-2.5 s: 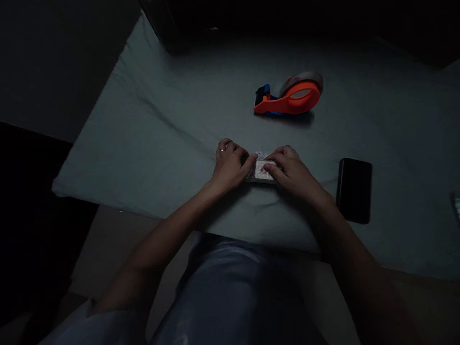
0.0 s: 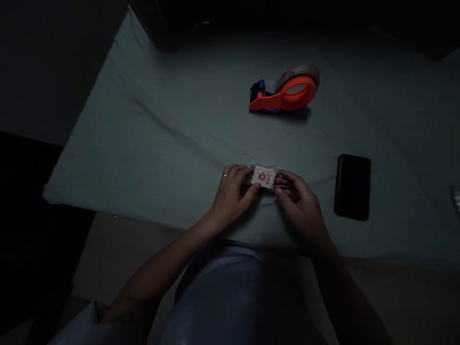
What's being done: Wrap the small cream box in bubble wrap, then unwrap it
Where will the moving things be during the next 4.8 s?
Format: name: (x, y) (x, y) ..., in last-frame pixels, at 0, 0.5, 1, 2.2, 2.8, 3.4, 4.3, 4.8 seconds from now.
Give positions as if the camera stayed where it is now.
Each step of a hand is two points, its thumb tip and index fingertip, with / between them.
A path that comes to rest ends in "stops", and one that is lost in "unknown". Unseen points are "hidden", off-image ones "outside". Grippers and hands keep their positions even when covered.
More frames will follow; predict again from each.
small cream box with red logo: (264, 177) (261, 186) (268, 192) (259, 204) (260, 204) (262, 187) stops
clear bubble wrap sheet: (264, 177) (259, 186) (264, 192) (259, 191) (263, 188) (264, 168) (261, 184) (260, 179)
left hand: (258, 184)/(256, 172) (260, 198)/(251, 188) (260, 202)/(254, 189) (229, 204)/(229, 187) (241, 196)/(257, 184) (241, 176)/(237, 158) (245, 224)/(252, 223) (272, 239)/(281, 224)
right hand: (278, 189)/(279, 173) (267, 197)/(266, 187) (279, 183)/(275, 185) (291, 212)/(289, 194) (287, 200)/(271, 188) (287, 177)/(290, 164) (283, 231)/(281, 236) (269, 195)/(265, 189)

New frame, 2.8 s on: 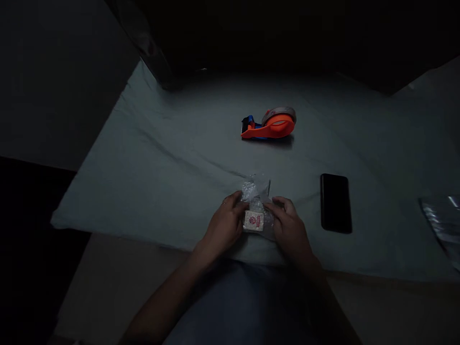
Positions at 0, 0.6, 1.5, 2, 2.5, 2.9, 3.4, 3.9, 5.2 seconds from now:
small cream box with red logo: (254, 221) (255, 206) (255, 206) (256, 206) (312, 211) (278, 205) (256, 206) stops
clear bubble wrap sheet: (256, 207) (256, 188) (254, 202) (253, 197) (253, 201) (252, 199) (252, 200) (254, 199) (256, 185)
left hand: (237, 215)/(250, 203) (236, 196)/(232, 180) (241, 242)/(247, 241) (267, 255)/(275, 240) (266, 251)/(278, 239) (267, 252)/(278, 238) (261, 256)/(277, 238) (265, 245)/(273, 234) (230, 200)/(223, 204)
right hand: (277, 217)/(264, 206) (277, 196)/(279, 184) (277, 247)/(276, 252) (261, 213)/(257, 208) (311, 221)/(316, 217) (284, 215)/(283, 211) (261, 213)/(257, 208) (267, 251)/(266, 232) (253, 219)/(245, 204)

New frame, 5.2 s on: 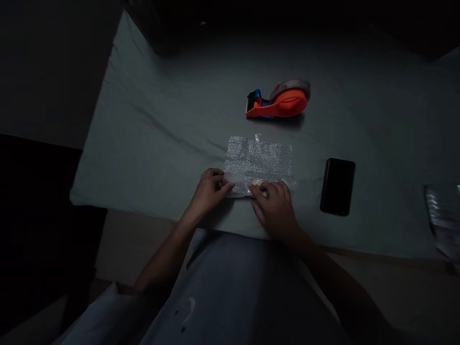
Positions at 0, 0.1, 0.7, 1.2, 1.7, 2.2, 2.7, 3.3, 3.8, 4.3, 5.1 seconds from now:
small cream box with red logo: (258, 188) (257, 188) (258, 188) (258, 188) (258, 189) (260, 191) (259, 190) (260, 191) (258, 189) (258, 189) (260, 204)
clear bubble wrap sheet: (259, 169) (260, 168) (260, 169) (261, 168) (269, 168) (271, 171) (269, 173) (261, 167) (259, 168) (258, 168) (260, 184)
left hand: (233, 183)/(227, 186) (229, 182)/(224, 185) (231, 184)/(227, 186) (240, 185)/(232, 187) (248, 181)/(257, 183) (254, 192)/(258, 192) (256, 195)/(262, 192) (259, 196)/(262, 191) (262, 183)/(258, 183) (256, 180)/(256, 179) (258, 191)/(261, 184)
right hand: (255, 201)/(247, 187) (255, 202)/(248, 187) (255, 201)/(249, 186) (258, 199)/(249, 187) (260, 202)/(255, 186) (271, 203)/(265, 191) (281, 195)/(292, 181) (265, 193)/(267, 179) (262, 207)/(254, 192) (267, 204)/(259, 198) (265, 213)/(257, 204)

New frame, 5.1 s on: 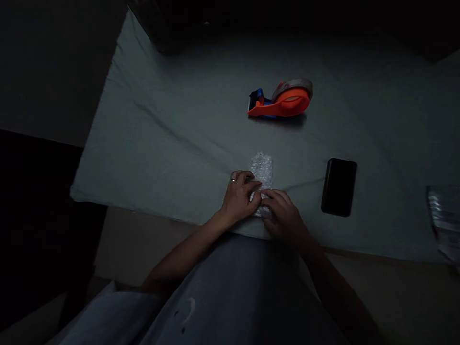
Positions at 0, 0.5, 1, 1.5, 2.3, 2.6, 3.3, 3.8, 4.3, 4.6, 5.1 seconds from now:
small cream box with red logo: (260, 203) (258, 191) (261, 190) (261, 178) (260, 182) (262, 185) (260, 180) (261, 183) (263, 190) stops
clear bubble wrap sheet: (261, 183) (261, 176) (260, 180) (260, 176) (260, 177) (262, 184) (260, 180) (261, 182) (263, 187) (267, 175) (266, 179)
left hand: (259, 190)/(262, 183) (262, 198)/(265, 182) (262, 199)/(264, 182) (260, 188)/(259, 171) (252, 190)/(258, 179) (254, 190)/(260, 182) (230, 180)/(225, 165) (260, 192)/(257, 174) (257, 197)/(261, 183) (256, 197)/(262, 186) (250, 181)/(247, 184)
right hand: (265, 213)/(258, 203) (266, 186)/(259, 184) (263, 199)/(260, 179) (262, 186)/(258, 169) (260, 157)/(256, 158) (263, 172)/(261, 175) (296, 178)/(306, 162) (275, 184)/(274, 167) (273, 174)/(271, 178) (285, 142)/(282, 142) (287, 183)/(288, 182)

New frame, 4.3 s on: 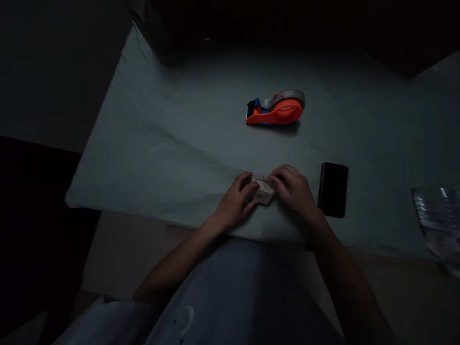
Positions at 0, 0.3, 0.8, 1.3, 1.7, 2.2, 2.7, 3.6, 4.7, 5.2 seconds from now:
small cream box with red logo: (262, 193) (264, 192) (264, 195) (261, 201) (261, 199) (261, 199) (261, 199) (307, 206) (260, 194) (260, 193)
clear bubble wrap sheet: (262, 190) (266, 178) (265, 182) (262, 186) (264, 185) (265, 182) (261, 194) (261, 191) (259, 187) (261, 183)
left hand: (257, 200)/(260, 186) (256, 200)/(261, 189) (249, 184)/(246, 187) (240, 201)/(254, 197) (241, 192)/(240, 178) (243, 197)/(241, 186) (233, 220)/(233, 222) (251, 228)/(259, 221) (257, 237)/(273, 221) (245, 214)/(248, 212)
right hand: (271, 177)/(270, 181) (282, 148)/(279, 147) (285, 186)/(286, 185) (280, 201)/(274, 201) (285, 197)/(282, 181) (279, 204)/(280, 203) (271, 232)/(273, 237) (305, 213)/(311, 202) (264, 202)/(261, 191) (278, 215)/(274, 213)

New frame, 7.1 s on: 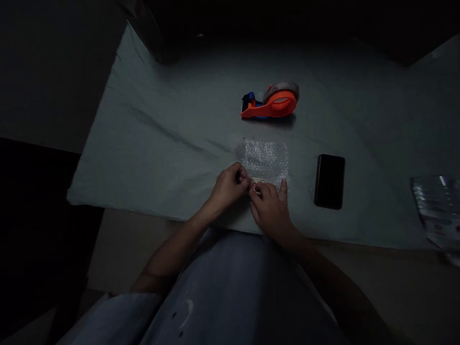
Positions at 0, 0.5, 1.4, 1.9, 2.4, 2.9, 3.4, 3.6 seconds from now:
left hand: (246, 180)/(246, 179) (249, 172)/(255, 164) (254, 196)/(262, 192) (254, 196)/(260, 193) (264, 176)/(258, 176) (255, 175)/(261, 171) (254, 173)/(259, 169) (256, 180)/(260, 178)
right hand: (254, 201)/(248, 188) (258, 201)/(255, 187) (274, 190)/(280, 179) (260, 193)/(262, 175) (259, 213)/(248, 197) (261, 202)/(252, 197) (259, 199)/(252, 197) (261, 195)/(253, 192)

